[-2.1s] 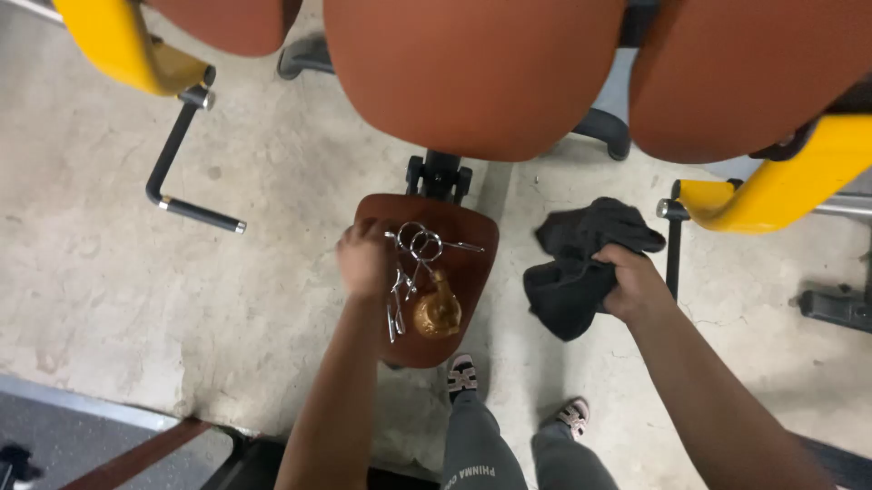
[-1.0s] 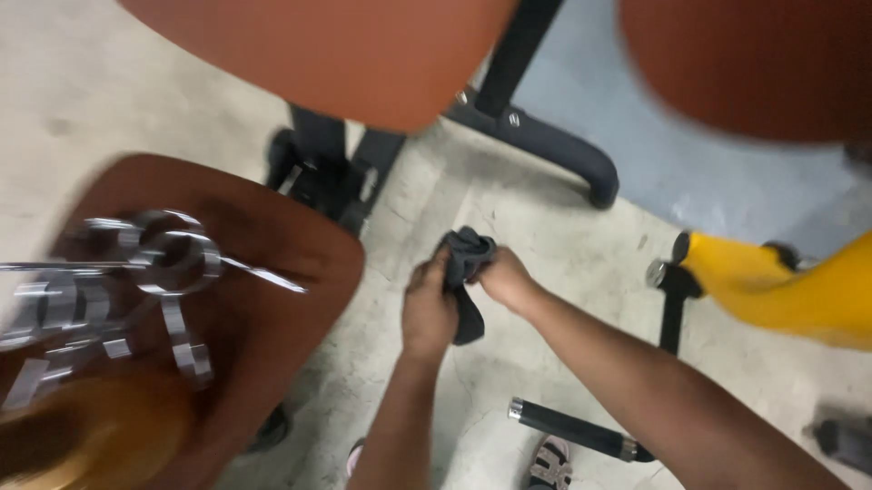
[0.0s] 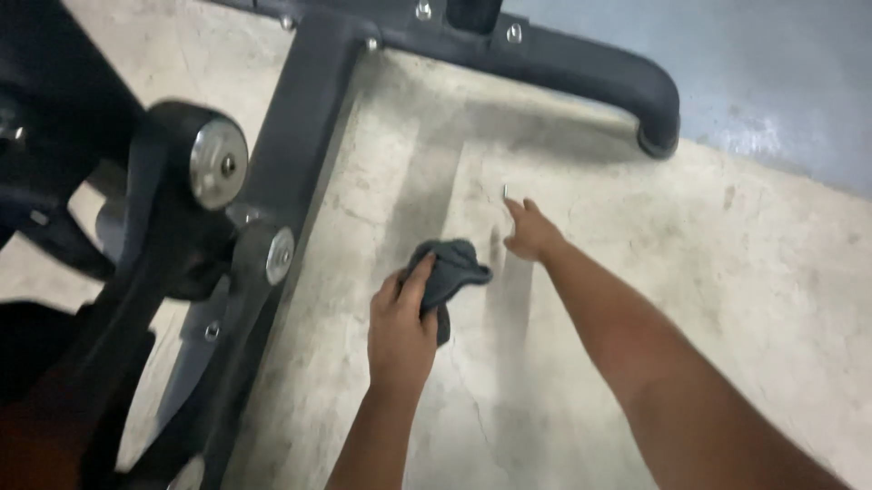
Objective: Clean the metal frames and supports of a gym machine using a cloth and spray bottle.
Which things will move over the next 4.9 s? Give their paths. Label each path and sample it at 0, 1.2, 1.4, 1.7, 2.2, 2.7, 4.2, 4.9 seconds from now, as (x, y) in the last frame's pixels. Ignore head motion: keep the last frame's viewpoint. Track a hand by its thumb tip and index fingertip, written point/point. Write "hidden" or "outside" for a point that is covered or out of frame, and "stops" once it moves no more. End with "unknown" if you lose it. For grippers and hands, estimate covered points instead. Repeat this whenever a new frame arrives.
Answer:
dark grey cloth: (450, 274) (445, 268) (446, 271) (448, 290) (462, 362) outside hidden hidden
small metal screw: (504, 191) (502, 223) (500, 229) (494, 230) (446, 274) hidden hidden hidden
left hand: (431, 310)/(428, 256) (430, 299)/(430, 250) (428, 303)/(429, 253) (432, 321)/(430, 274) (444, 383)/(434, 350) outside unknown
right hand: (508, 242)/(509, 197) (501, 230)/(512, 222) (500, 239)/(508, 232) (501, 233)/(503, 228) (461, 257)/(466, 231) (485, 416)/(477, 395) unknown

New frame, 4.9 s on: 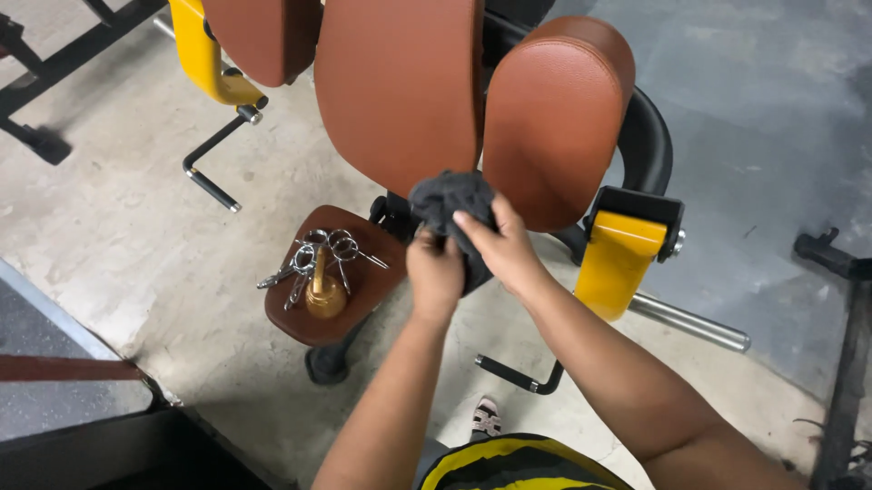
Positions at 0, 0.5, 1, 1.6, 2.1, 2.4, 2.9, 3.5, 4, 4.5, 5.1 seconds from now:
dark grey cloth: (454, 212) (445, 220) (446, 226) (433, 212) (378, 209) (365, 207) (341, 206) (322, 240) (345, 273) (371, 328) (379, 343)
left hand: (453, 234)/(454, 220) (439, 231)/(419, 204) (435, 237)/(412, 220) (397, 240)/(363, 228) (362, 256)/(342, 240) (351, 258)/(323, 245) (327, 239)/(303, 244) (309, 259)/(287, 245) (197, 321)/(193, 324) (265, 326)/(258, 321) (273, 327)/(272, 323)
right hand: (461, 216)/(464, 191) (446, 229)/(448, 204) (450, 231)/(449, 194) (437, 203)/(445, 172) (371, 232)/(371, 208) (357, 213)/(364, 194) (332, 211)/(340, 188) (322, 243)/(328, 208) (348, 278)/(359, 248) (373, 329)/(385, 306) (385, 343)/(389, 328)

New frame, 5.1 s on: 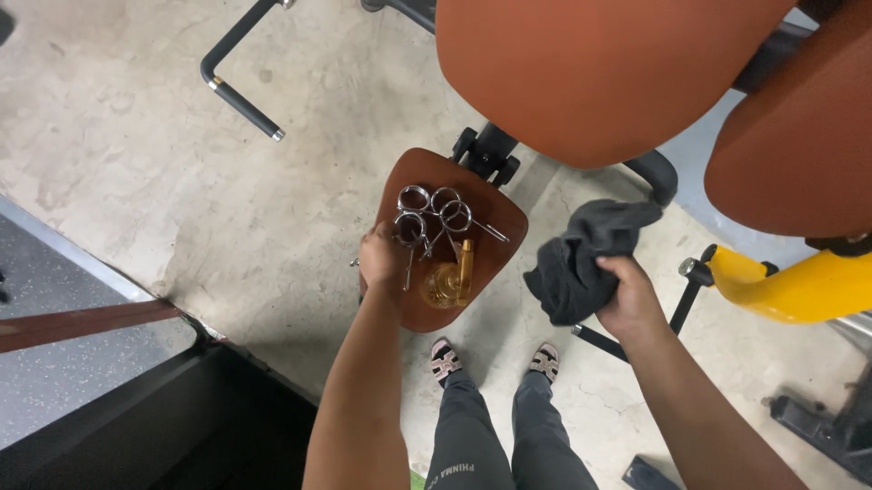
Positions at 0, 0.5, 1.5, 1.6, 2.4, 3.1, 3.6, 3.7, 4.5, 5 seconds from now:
dark grey cloth: (586, 259) (585, 252) (816, 271) (855, 259) outside outside outside outside (782, 151) (835, 153)
amber spray bottle: (448, 282) (448, 282) (613, 357) (711, 362) outside outside (843, 180) (843, 173) (832, 122) (823, 117)
left hand: (398, 236)/(395, 231) (465, 327)/(408, 256) (590, 338)/(587, 283) (669, 334)/(673, 273) outside outside (827, 202)/(812, 178) (823, 198)/(809, 177) (792, 153)/(789, 106) (791, 142)/(772, 104)
right hand: (604, 260)/(594, 239) (624, 258)/(592, 237) (846, 295)/(861, 254) outside outside outside outside outside (728, 140)/(733, 113) (818, 161)/(834, 176)

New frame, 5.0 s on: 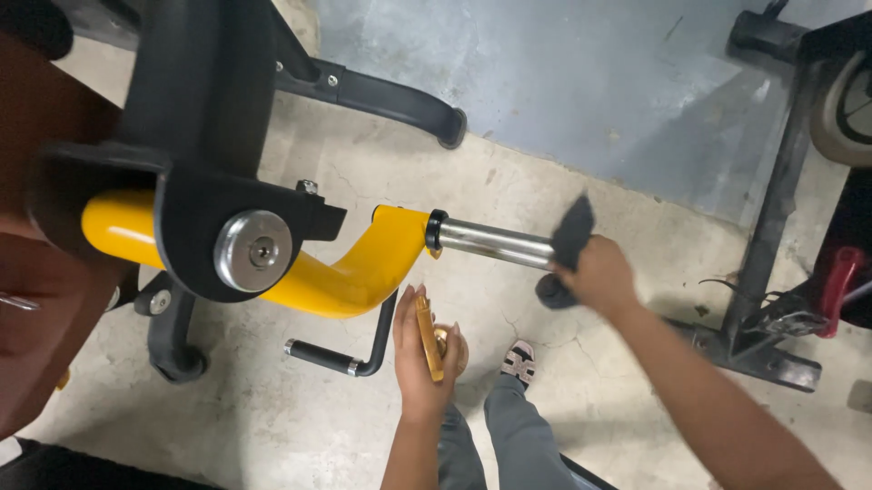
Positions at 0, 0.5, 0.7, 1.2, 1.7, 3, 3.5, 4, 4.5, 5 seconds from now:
dark grey cloth: (570, 248) (509, 234) (497, 238) (574, 276) (481, 244) (446, 267) (433, 290) (460, 353) (459, 254) (441, 300)
amber spray bottle: (435, 343) (433, 340) (426, 341) (416, 343) (422, 348) (415, 381) (433, 402) (425, 411) (411, 413) (395, 406)
left hand: (452, 328)/(421, 288) (448, 324)/(414, 288) (441, 327)/(410, 289) (433, 332)/(407, 290) (437, 335)/(410, 297) (424, 364)/(381, 346) (441, 388)/(401, 367) (438, 395)/(405, 375) (420, 397)/(386, 379) (410, 392)/(367, 376)
right hand: (548, 270)/(580, 267) (445, 243)/(444, 191) (443, 239)/(461, 215) (605, 255)/(579, 252) (534, 240)/(516, 215) (468, 236)/(457, 235) (421, 255)/(430, 229) (462, 347)/(469, 349) (447, 289)/(448, 264) (413, 308)/(417, 303)

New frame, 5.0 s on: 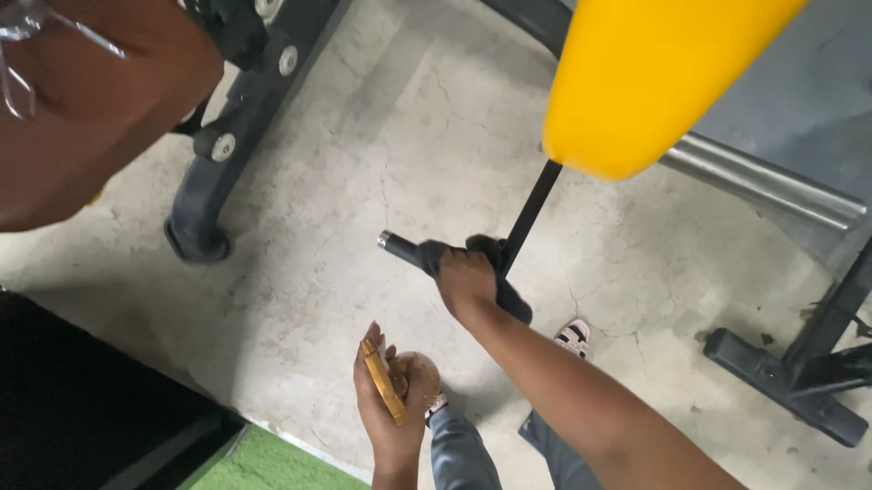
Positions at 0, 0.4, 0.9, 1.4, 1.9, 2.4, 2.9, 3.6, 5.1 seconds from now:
dark grey cloth: (480, 269) (439, 262) (486, 277) (482, 289) (589, 254) (583, 167) (590, 118) (484, 165) (575, 283)
amber spray bottle: (399, 381) (395, 377) (404, 375) (437, 379) (539, 367) (609, 307) (657, 270) (536, 299) outside
left hand: (423, 368)/(372, 332) (411, 361)/(370, 327) (421, 358)/(382, 321) (456, 364)/(420, 321) (566, 347)/(526, 285) (639, 277)/(588, 221) (677, 252)/(631, 188) (549, 272)/(499, 224) (458, 467)/(372, 404)
right hand: (443, 270)/(448, 266) (397, 255)/(397, 224) (480, 305)/(460, 276) (460, 306)/(481, 283) (621, 215)/(594, 231) (558, 179)/(538, 156) (560, 123)/(580, 97) (448, 151)/(454, 146) (523, 330)/(501, 290)

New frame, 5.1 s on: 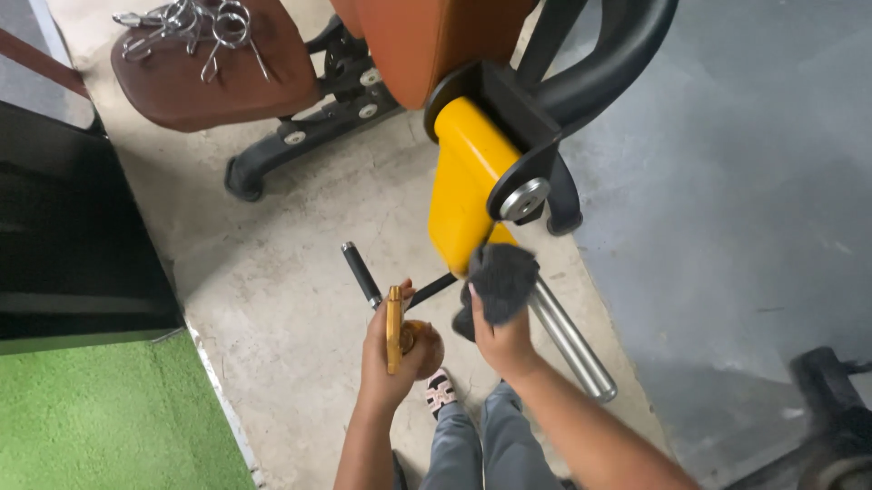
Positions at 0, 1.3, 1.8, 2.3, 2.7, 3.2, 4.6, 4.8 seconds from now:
dark grey cloth: (499, 283) (448, 161) (507, 220) (581, 67) (527, 111) (638, 203) (635, 46) (612, 86)
amber spray bottle: (409, 340) (388, 344) (453, 322) (540, 285) (549, 281) (584, 258) (615, 212) (616, 212)
left hand: (424, 336)/(410, 291) (403, 333)/(377, 284) (473, 307)/(447, 253) (562, 273)/(548, 213) (576, 267)/(542, 216) (604, 244)/(569, 186) (640, 197)/(609, 131) (644, 198)/(621, 131)
right hand: (475, 289)/(474, 275) (460, 207)/(454, 181) (527, 239)/(511, 228) (559, 127)/(544, 85) (549, 188)/(530, 140) (659, 163)/(642, 133) (622, 103)/(612, 59) (645, 36)/(630, 9)

